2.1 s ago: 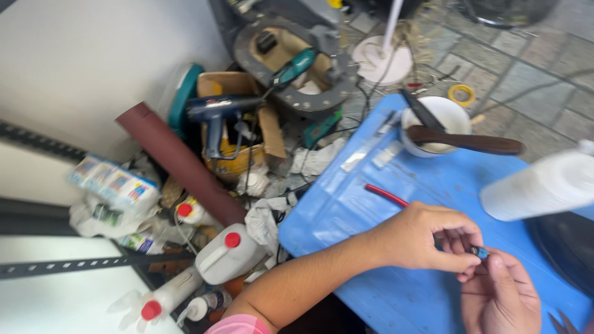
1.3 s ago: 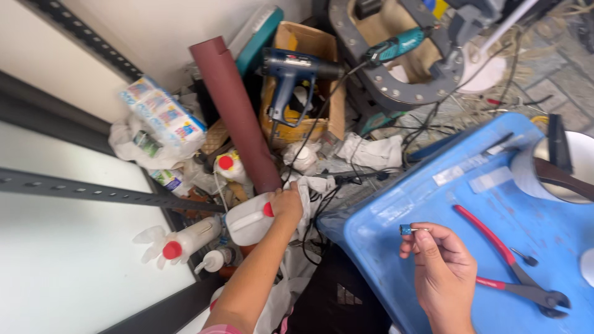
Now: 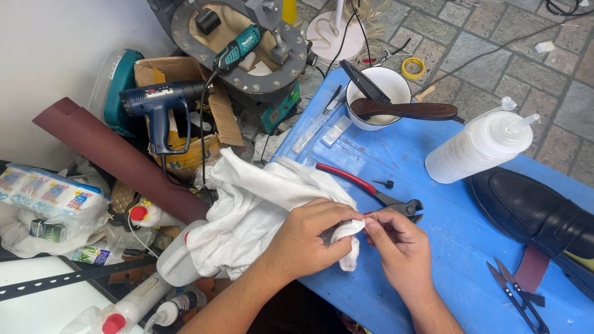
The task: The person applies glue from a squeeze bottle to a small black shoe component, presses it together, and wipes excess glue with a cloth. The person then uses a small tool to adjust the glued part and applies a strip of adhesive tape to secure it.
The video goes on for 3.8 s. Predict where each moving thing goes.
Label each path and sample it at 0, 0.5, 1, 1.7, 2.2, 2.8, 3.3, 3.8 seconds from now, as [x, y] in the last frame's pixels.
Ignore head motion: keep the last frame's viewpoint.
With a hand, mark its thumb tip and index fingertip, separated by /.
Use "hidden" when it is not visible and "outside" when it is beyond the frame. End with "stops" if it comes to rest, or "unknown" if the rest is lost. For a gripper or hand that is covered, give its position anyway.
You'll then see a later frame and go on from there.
small blue rotary sanding bit with metal shank: [366, 216] [364, 217] [381, 217] [374, 230] [374, 236] [413, 236] [437, 235] [432, 236]
white cloth: [265, 209] [263, 212] [238, 206] [281, 204] [283, 206] [228, 165] [260, 181] [260, 181]
left hand: [353, 240]/[359, 217] [352, 243]/[359, 218] [283, 220]/[288, 198] [362, 251]/[365, 227] [356, 249]/[357, 225] [257, 199]/[253, 167] [436, 247]/[442, 225] [433, 246]/[436, 228]
right hand: [369, 225]/[365, 221] [373, 221]/[368, 218] [394, 216]/[387, 211] [382, 239]/[382, 230] [388, 237]/[389, 229] [429, 242]/[430, 241] [446, 244]/[453, 241] [443, 245]/[446, 242]

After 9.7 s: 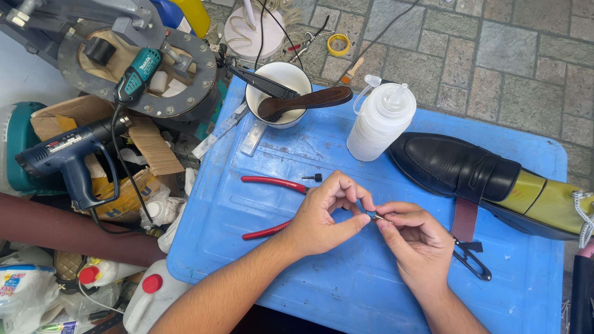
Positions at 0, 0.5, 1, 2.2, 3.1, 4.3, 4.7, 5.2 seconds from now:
small blue rotary sanding bit with metal shank: [373, 215] [377, 215] [377, 216] [384, 215] [374, 215] [350, 183] [349, 185] [364, 205]
left hand: [365, 217]/[352, 199] [367, 217]/[351, 205] [368, 216]/[348, 202] [373, 230]/[361, 232] [371, 228]/[357, 219] [346, 190]/[317, 186] [341, 183]/[317, 182] [360, 211]/[330, 202]
right hand: [384, 226]/[389, 220] [381, 228]/[394, 212] [378, 227]/[393, 204] [384, 224]/[395, 207] [383, 222]/[385, 205] [352, 255]/[376, 214] [360, 294]/[382, 247] [390, 264]/[403, 254]

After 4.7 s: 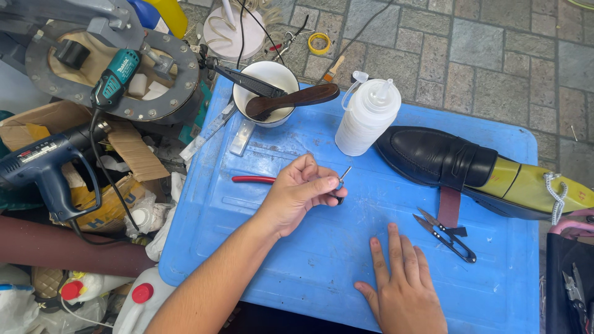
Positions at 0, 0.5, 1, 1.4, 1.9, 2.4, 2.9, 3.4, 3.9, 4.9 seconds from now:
small blue rotary sanding bit with metal shank: [341, 180] [356, 199] [365, 207] [367, 208] [371, 205] [371, 213] [370, 216] [370, 195] [362, 221] [366, 218]
left hand: [333, 179]/[309, 179] [353, 205]/[323, 198] [359, 220]/[349, 214] [363, 221]/[346, 218] [362, 220]/[367, 194] [361, 222]/[366, 212] [359, 226]/[362, 219] [360, 208]/[363, 193] [360, 233]/[362, 214] [357, 215]/[352, 206]
right hand: [355, 287]/[374, 239] [384, 255]/[395, 244] [372, 216]/[371, 202] [378, 216]/[376, 206] [386, 212]/[384, 203] [379, 215]/[376, 209] [375, 218]/[373, 215] [371, 210]/[375, 203] [437, 207]/[459, 220] [363, 238]/[385, 212]

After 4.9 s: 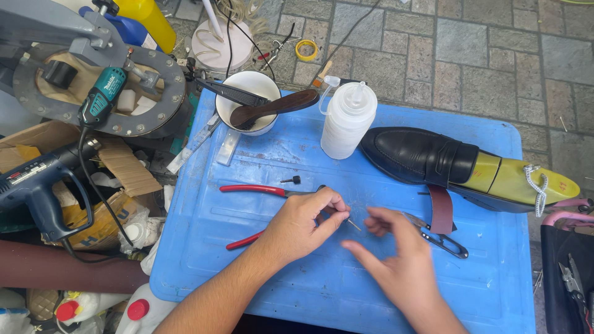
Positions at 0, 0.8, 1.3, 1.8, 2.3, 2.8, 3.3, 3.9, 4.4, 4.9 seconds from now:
small blue rotary sanding bit with metal shank: [350, 221] [363, 218] [353, 220] [350, 214] [348, 210] [349, 203] [349, 203] [349, 203] [361, 197] [364, 199]
maroon sandpaper strip with white printed backing: [441, 210] [441, 210] [441, 210] [441, 210] [441, 210] [441, 206] [423, 197] [377, 207] [361, 240] [374, 231]
left hand: [346, 218]/[340, 210] [349, 226]/[334, 211] [360, 233]/[351, 213] [356, 213]/[335, 191] [330, 196]/[324, 196] outside outside [341, 203]/[347, 183] [358, 205]/[359, 194] [356, 206]/[362, 192]
right hand: [354, 241]/[374, 213] [365, 226]/[365, 214] [372, 225]/[358, 228] [353, 234]/[360, 222] [359, 213]/[370, 208] [428, 212]/[453, 210] [428, 206]/[436, 202] [389, 216]/[392, 196] [371, 229]/[374, 216] [374, 217]/[370, 207]

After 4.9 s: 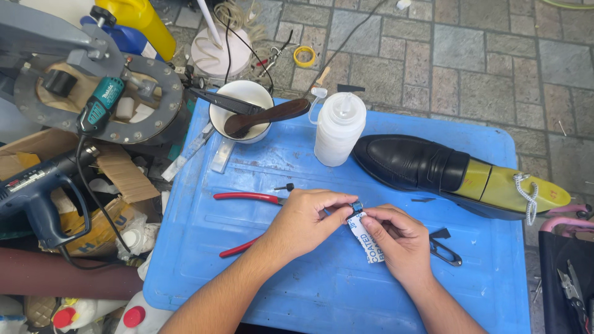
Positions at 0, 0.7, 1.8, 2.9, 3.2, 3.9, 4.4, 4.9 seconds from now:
maroon sandpaper strip with white printed backing: [367, 238] [365, 239] [369, 245] [377, 237] [371, 207] [357, 196] [358, 183] [348, 172]
black thread snips: [441, 250] [441, 250] [441, 250] [441, 250] [441, 250] [412, 235] [412, 245] [363, 224]
left hand: [349, 212]/[355, 199] [347, 208]/[352, 195] [352, 213]/[359, 203] [344, 214]/[351, 205] [342, 214]/[342, 199] [349, 204]/[345, 196] [351, 212]/[356, 180] [347, 202]/[347, 171]
right hand: [368, 223]/[364, 214] [368, 224]/[364, 215] [369, 224]/[365, 216] [379, 218]/[376, 209] [389, 215]/[392, 212] [403, 254]/[413, 235] [414, 260]/[418, 230] [377, 221]/[358, 203]

